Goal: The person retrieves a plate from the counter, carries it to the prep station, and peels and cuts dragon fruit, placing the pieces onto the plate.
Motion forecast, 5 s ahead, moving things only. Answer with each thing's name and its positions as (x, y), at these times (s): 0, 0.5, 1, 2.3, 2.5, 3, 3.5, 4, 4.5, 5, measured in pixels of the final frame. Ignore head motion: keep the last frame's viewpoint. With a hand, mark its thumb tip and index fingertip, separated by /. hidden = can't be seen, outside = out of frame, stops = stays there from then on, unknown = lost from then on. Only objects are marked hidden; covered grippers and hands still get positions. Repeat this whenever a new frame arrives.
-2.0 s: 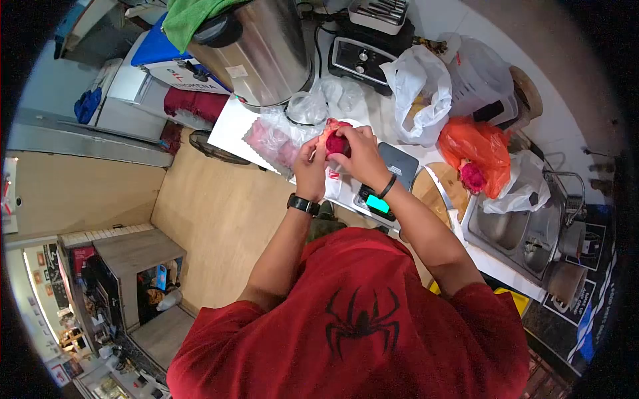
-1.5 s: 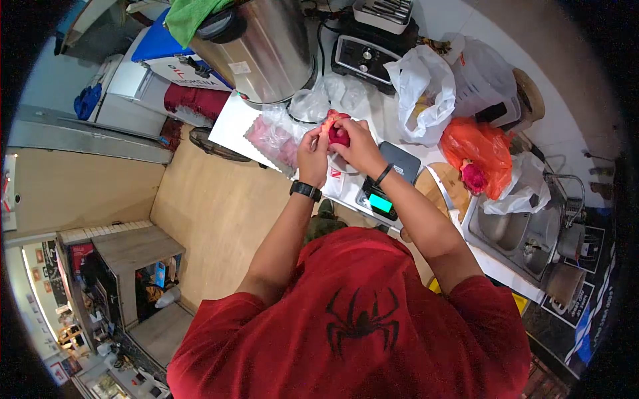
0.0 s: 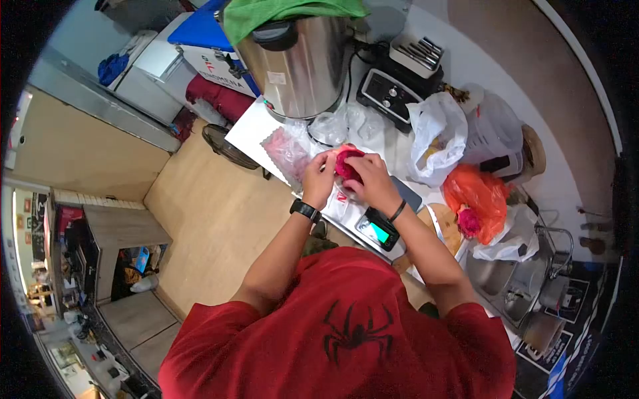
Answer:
pink dragon fruit half: (346, 163) (348, 162) (349, 159) (324, 152) (313, 154) (332, 159) (378, 176) (405, 207) stops
chunk of dark red dragon fruit flesh: hidden hidden (361, 164) (366, 147) (352, 157) (362, 161) hidden hidden hidden hidden
left hand: (329, 155)/(333, 153) (336, 155)/(340, 152) (336, 163)/(332, 150) (309, 158)/(304, 146) (296, 161)/(291, 150) (312, 164)/(309, 150) (361, 172)/(366, 159) (393, 197)/(398, 190) (392, 197)/(400, 191) (395, 195)/(403, 197)
right hand: (349, 183)/(348, 159) (356, 182)/(353, 156) (357, 176)/(358, 150) (367, 154)/(368, 144) (354, 162)/(354, 152) (371, 165)/(369, 153) (400, 182)/(393, 171) (425, 216)/(418, 204) (426, 214)/(419, 203) (429, 213)/(423, 203)

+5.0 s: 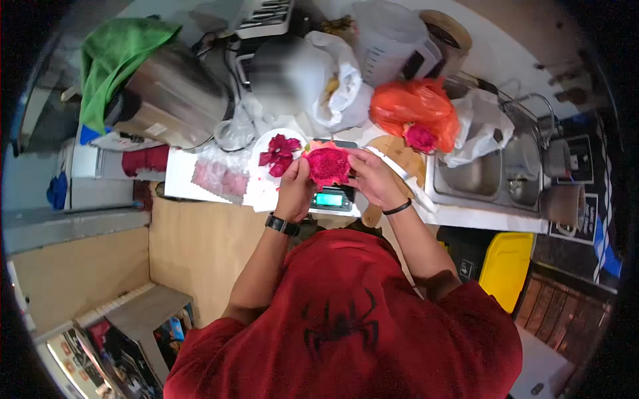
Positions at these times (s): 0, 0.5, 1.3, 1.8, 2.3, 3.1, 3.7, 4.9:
pink dragon fruit half: (327, 165) (405, 159) (398, 134) (385, 144) stops
left hand: (307, 162)/(317, 158) (387, 151)/(391, 154) (378, 160)/(377, 156) (365, 168)/(366, 165) (365, 172)/(365, 169) (403, 178)/(400, 170) (468, 188)/(465, 184) (527, 165)/(527, 160)
right hand: (353, 159)/(343, 151) (424, 161)/(417, 154) (413, 137)/(409, 132) (403, 140)/(398, 135) (412, 144)/(408, 140) (472, 195)/(476, 183) (530, 178)/(529, 174) (555, 114)/(553, 114)

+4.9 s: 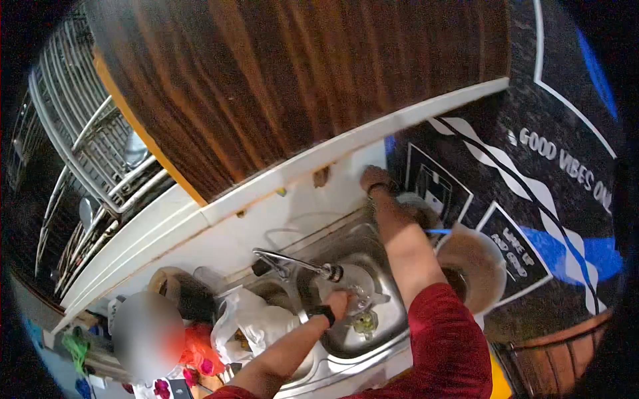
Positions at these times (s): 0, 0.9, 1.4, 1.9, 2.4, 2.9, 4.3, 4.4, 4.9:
pink dragon fruit half: (191, 377) (191, 377) (191, 377) (191, 377) (191, 377) (191, 377) (151, 392) (146, 393) (139, 393)
metal spoon: hidden hidden hidden (316, 206) (224, 385) (220, 396) (141, 387) (137, 389) (135, 392)
left hand: (352, 300)/(348, 295) (344, 308)/(342, 303) (355, 308)/(355, 302) (315, 364)/(320, 356) (185, 393)/(184, 389) (179, 368)/(187, 370) (138, 388)/(143, 386) (134, 390)/(139, 387) (128, 391)/(131, 387)
right hand: (363, 181)/(367, 179) (376, 169)/(362, 156) (371, 142)/(366, 153) (310, 216)/(318, 197) (228, 394)/(228, 387) outside/(223, 397) (147, 391)/(143, 387) (143, 392)/(138, 389) (139, 397)/(136, 394)

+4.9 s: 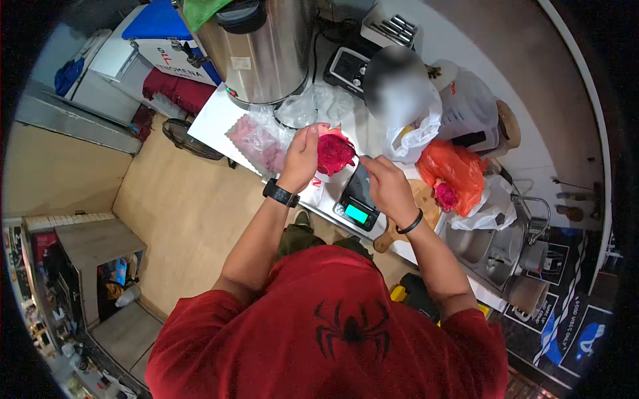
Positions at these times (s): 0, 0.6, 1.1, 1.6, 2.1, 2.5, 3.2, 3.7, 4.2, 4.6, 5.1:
pink dragon fruit half: (333, 151) (336, 137) (339, 131) (339, 129) (341, 133) (337, 134) (338, 131) (340, 132) (348, 128) stops
metal spoon: (356, 156) (351, 150) (350, 145) (354, 139) (350, 144) (349, 147) (356, 151) (355, 145) (346, 133) (344, 138) (354, 141)
left hand: (313, 130)/(328, 130) (321, 118)/(331, 114) (326, 113)/(335, 110) (320, 108)/(333, 107) (332, 115)/(341, 114) (327, 119)/(337, 118) (325, 113)/(334, 112) (327, 114)/(337, 113) (325, 112)/(340, 109) stops
right hand: (373, 175)/(363, 162) (359, 156)/(352, 149) (362, 158)/(354, 148) (367, 152)/(359, 140) (362, 157)/(354, 148) (366, 164)/(358, 155) (368, 168)/(359, 158) (367, 164)/(358, 154) (350, 160)/(349, 144) (354, 162)/(352, 147) (356, 158)/(352, 144)

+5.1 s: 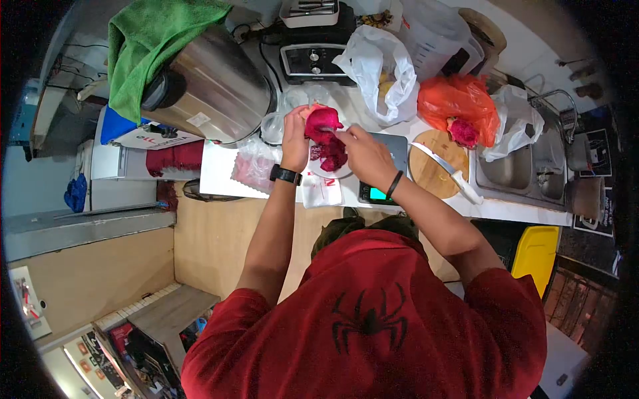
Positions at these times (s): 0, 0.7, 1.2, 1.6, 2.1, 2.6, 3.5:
pink dragon fruit half: (323, 123) (326, 126) (331, 124) (325, 123) (311, 124) (313, 127) (359, 151)
metal spoon: (333, 131) (339, 127) (342, 130) (348, 129) (349, 136) (351, 139) (405, 165)
left hand: (296, 115)/(304, 106) (309, 115)/(318, 109) (318, 119)/(327, 112) (313, 120)/(320, 112) (288, 118)/(298, 109) (286, 118)/(296, 109) (336, 141)/(354, 133)
right hand: (344, 145)/(334, 134) (355, 140)/(344, 132) (362, 138)/(348, 132) (366, 141)/(354, 133) (365, 147)/(353, 137) (369, 151)/(357, 139) (412, 184)/(409, 174)

